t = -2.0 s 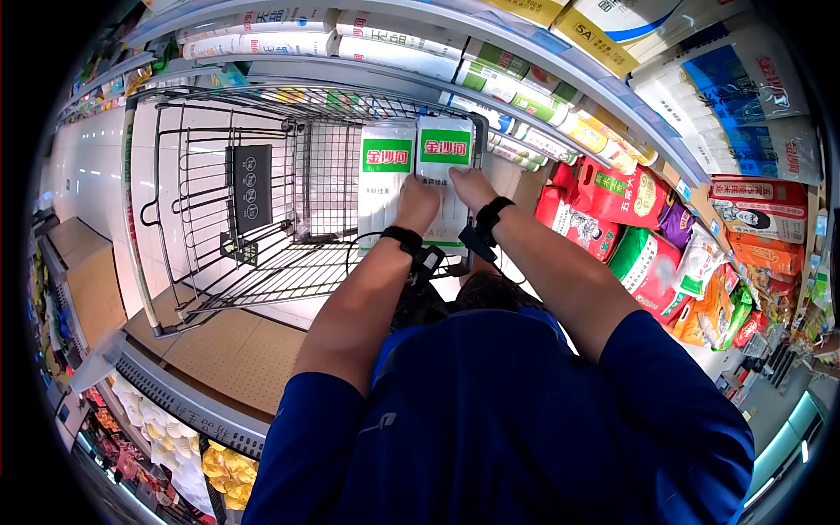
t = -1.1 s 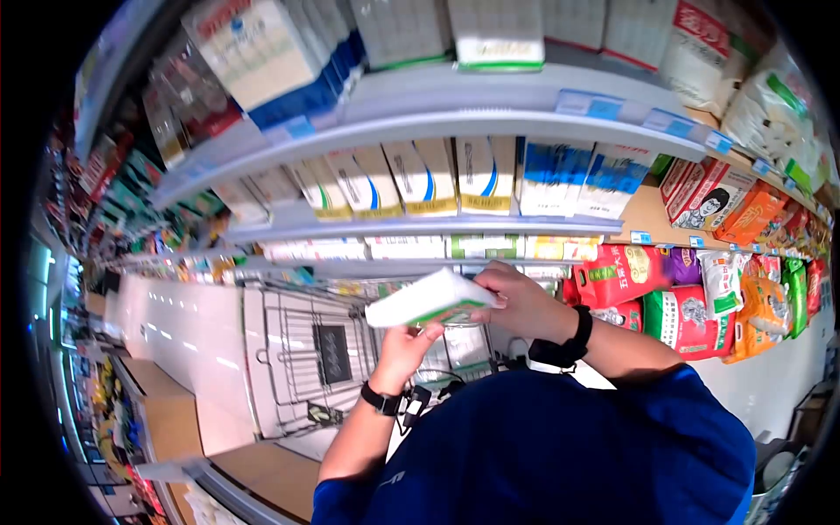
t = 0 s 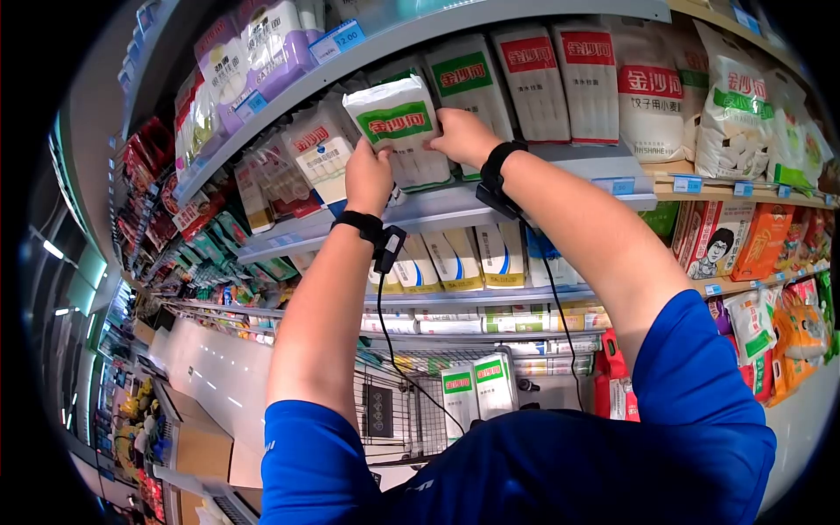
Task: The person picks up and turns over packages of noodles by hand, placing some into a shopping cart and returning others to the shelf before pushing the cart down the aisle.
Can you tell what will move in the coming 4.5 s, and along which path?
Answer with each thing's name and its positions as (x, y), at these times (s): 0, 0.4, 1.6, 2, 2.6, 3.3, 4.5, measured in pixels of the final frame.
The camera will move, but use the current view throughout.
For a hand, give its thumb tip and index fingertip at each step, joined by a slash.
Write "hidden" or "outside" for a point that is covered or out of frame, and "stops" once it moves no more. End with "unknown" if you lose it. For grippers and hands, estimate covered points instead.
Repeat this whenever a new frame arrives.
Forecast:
green-label noodle pack: (399, 134) (408, 119) hidden hidden (411, 122) stops
green-label noodle pack: (459, 400) (459, 400) (455, 389) (434, 370) (383, 370) (452, 155) (474, 112)
left hand: (388, 144)/(377, 141) (403, 150)/(398, 139) (456, 406)/(448, 402) (437, 398)/(429, 387) (368, 352)/(384, 338) (430, 188)/(428, 168) (443, 153)/(415, 122)
right hand: (424, 142)/(431, 124) (428, 131)/(431, 114) (453, 385)/(465, 397) (441, 373)/(442, 369) (416, 393)/(395, 384) (500, 173)/(485, 144) (491, 140)/(512, 163)

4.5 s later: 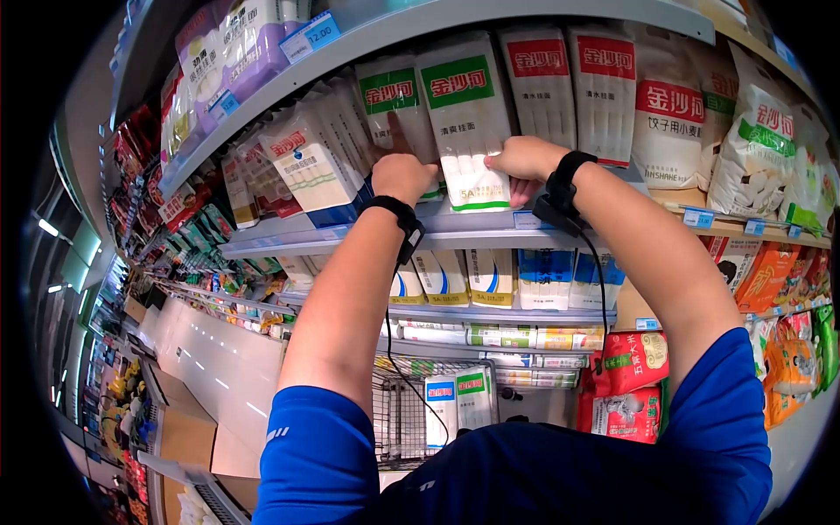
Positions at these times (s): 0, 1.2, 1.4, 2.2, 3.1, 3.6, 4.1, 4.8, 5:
green-label noodle pack: (469, 125) hidden hidden hidden (469, 150) stops
green-label noodle pack: (474, 398) (474, 398) (474, 398) (451, 383) (381, 357) (348, 149) (408, 195) (396, 183) (396, 183)
left hand: (432, 165)/(405, 127) (422, 365)/(424, 361) (444, 406)/(445, 404) (446, 393)/(457, 392) (364, 412)/(344, 369) (336, 236)/(300, 181) (394, 245)/(380, 208) (442, 379)/(447, 375) (469, 414)/(472, 410)
right hand: (486, 156)/(508, 183) (471, 361)/(467, 360) (476, 387)/(479, 395) (457, 392)/(463, 384) (366, 381)/(370, 355) (346, 180)/(333, 152) (381, 147)/(401, 126) (458, 385)/(458, 378) (471, 404)/(481, 403)

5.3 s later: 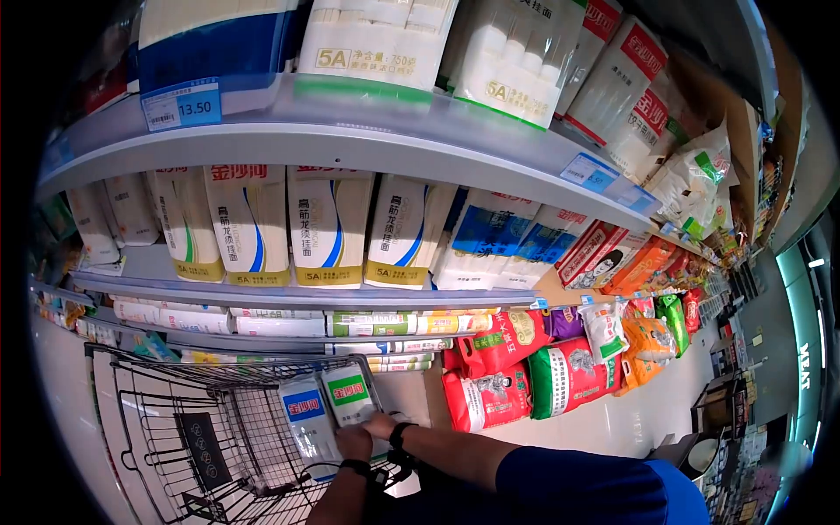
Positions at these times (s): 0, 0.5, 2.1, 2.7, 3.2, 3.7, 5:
green-label noodle pack: (353, 404) (357, 407) (772, 266) (585, 6) hidden hidden (544, 11)
blue-label noodle pack: (310, 423) (310, 423) (310, 423) (310, 423) (310, 423) (310, 423) (351, 436)
left hand: (361, 424)/(358, 427) (365, 424)/(358, 420) (743, 373)/(820, 229) (573, 12)/outside (566, 97)/(532, 40) (281, 458)/(284, 452) (362, 503)/(339, 461)
right hand: (358, 420)/(363, 420) (358, 422)/(361, 418) (765, 356)/(762, 272) (642, 31)/(611, 26) (648, 80)/(639, 88) (383, 412)/(380, 416) (374, 491)/(365, 447)

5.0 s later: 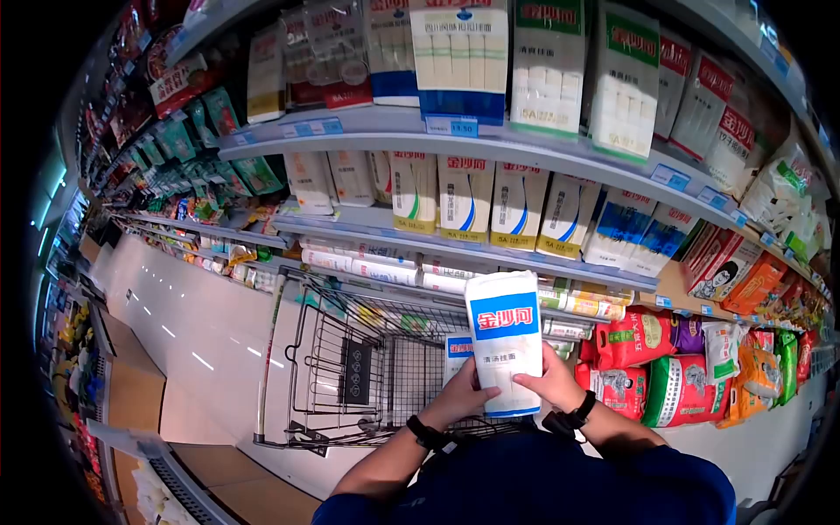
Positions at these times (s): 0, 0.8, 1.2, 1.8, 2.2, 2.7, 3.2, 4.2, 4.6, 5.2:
blue-label noodle pack: (507, 344) (775, 202) (717, 116) (716, 113) hidden hidden hidden (748, 130) (748, 130) hidden
blue-label noodle pack: (458, 357) (458, 357) (458, 357) (458, 357) (458, 357) (464, 366) (472, 364) (727, 229) (747, 144) (712, 117)
left hand: (500, 385)/(494, 356) (734, 198)/(741, 171) (712, 138)/(703, 121) (710, 137)/(698, 125) (553, 274)/(553, 269) (456, 384)/(444, 380) (474, 376)/(471, 372) (709, 279)/(712, 245) (735, 163)/(740, 146) (703, 143)/(690, 117)
right hand: (514, 373)/(518, 341) (759, 212)/(765, 188) (731, 141)/(729, 129) (743, 133)/(745, 132) (645, 296)/(638, 291) (480, 376)/(483, 379) (477, 366)/(479, 368) (730, 276)/(732, 244) (751, 174)/(755, 150) (727, 146)/(726, 141)

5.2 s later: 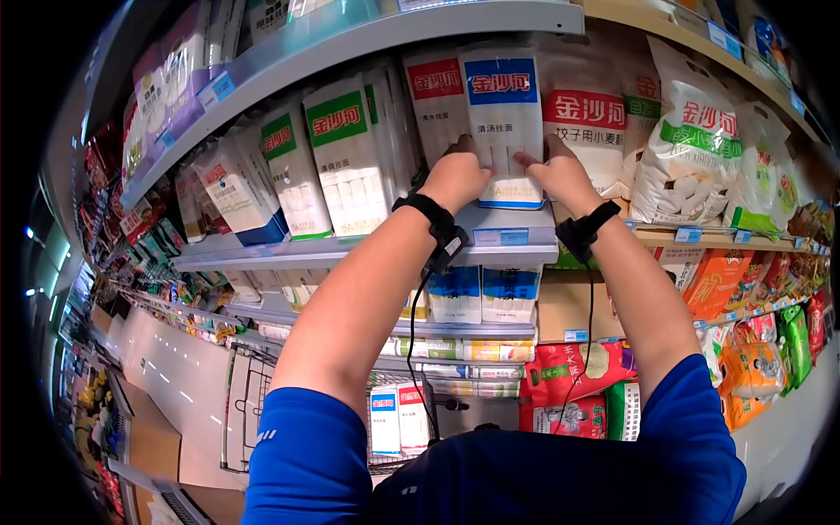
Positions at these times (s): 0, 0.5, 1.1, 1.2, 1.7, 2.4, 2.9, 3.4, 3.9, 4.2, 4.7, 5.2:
blue-label noodle pack: (505, 125) (497, 108) stops
red-label noodle pack: (413, 413) (413, 413) (413, 413) (413, 411) (412, 406) (381, 376) (457, 150) (424, 134) (432, 118) (441, 157) stops
left hand: (487, 168)/(469, 143) (323, 336)/(327, 324) (398, 431)/(401, 428) (404, 431)/(406, 429) (408, 424)/(404, 422) (357, 420)/(358, 391) (400, 171)/(396, 149) (415, 148)/(400, 137) (430, 147)/(430, 106) (374, 273)/(372, 257) (382, 419)/(387, 417) (413, 433)/(411, 433)
right hand: (521, 155)/(537, 144) (508, 317)/(508, 305) (404, 421)/(414, 421) (408, 425)/(419, 424) (410, 412)/(417, 423) (379, 391)/(375, 361) (456, 167)/(444, 130) (447, 142)/(454, 120) (468, 156)/(468, 125) (445, 327)/(435, 312) (408, 408)/(409, 409) (418, 416)/(425, 421)

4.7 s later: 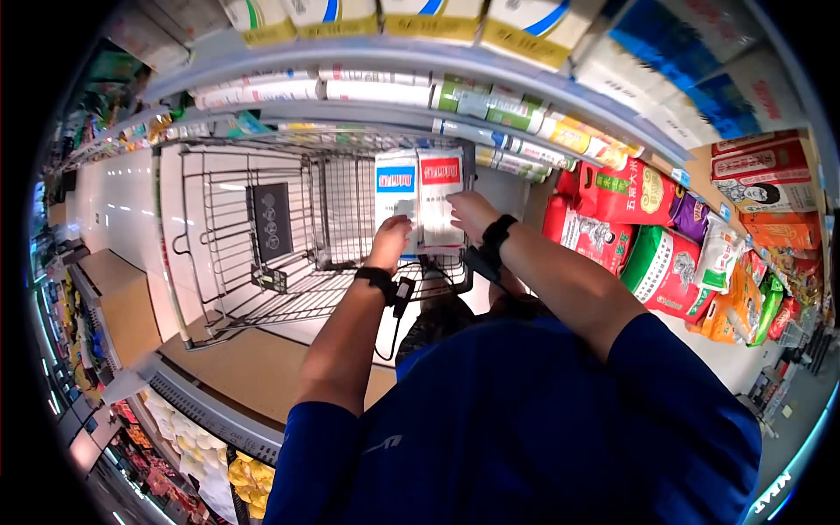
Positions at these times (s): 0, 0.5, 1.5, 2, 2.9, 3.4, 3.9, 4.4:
red-label noodle pack: (441, 199) (445, 196) (414, 220) (481, 291) hidden hidden hidden hidden
left hand: (407, 219)/(410, 212) (436, 229)/(430, 225) (405, 260)/(407, 241) (449, 220)/(559, 176) unknown
right hand: (446, 201)/(445, 200) (447, 205)/(452, 211) (438, 209)/(425, 200) (597, 338)/(590, 325) unknown

